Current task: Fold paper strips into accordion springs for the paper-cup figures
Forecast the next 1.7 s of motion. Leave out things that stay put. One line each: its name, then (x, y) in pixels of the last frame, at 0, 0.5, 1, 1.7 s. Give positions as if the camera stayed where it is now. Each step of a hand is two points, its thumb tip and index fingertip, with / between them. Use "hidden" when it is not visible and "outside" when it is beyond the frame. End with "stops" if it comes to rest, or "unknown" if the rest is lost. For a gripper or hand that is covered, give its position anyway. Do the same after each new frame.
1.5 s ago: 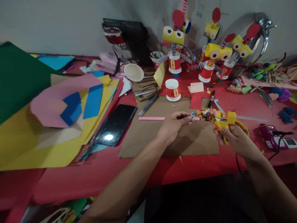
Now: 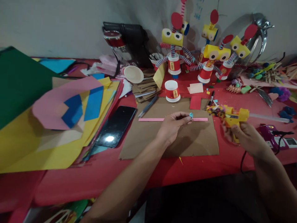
small blue and pink folded paper spring: (191, 115) (191, 116) (176, 121) (190, 134)
left hand: (194, 118)/(190, 117) (193, 117)/(192, 117) (178, 122)/(183, 120) (188, 135)/(194, 133)
right hand: (228, 123)/(224, 133) (232, 115)/(237, 108) (209, 124)/(203, 124) (201, 129)/(196, 130)

